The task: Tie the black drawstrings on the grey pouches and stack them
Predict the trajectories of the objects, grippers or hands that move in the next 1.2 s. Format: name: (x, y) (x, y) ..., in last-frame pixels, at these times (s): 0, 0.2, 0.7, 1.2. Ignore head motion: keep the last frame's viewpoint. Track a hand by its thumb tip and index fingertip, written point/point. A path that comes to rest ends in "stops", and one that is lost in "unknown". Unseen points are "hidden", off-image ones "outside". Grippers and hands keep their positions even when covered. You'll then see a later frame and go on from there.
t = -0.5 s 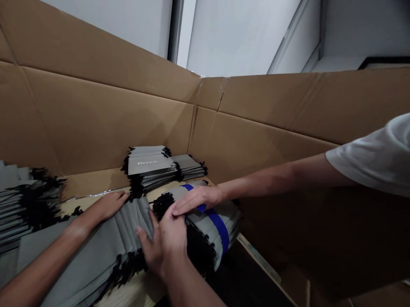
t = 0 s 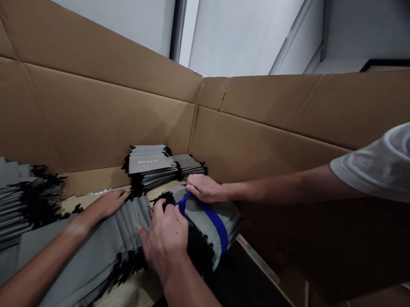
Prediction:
right hand: (181, 189)/(185, 193) (186, 189)/(193, 194) (195, 196)/(197, 195) (190, 187)/(194, 198)

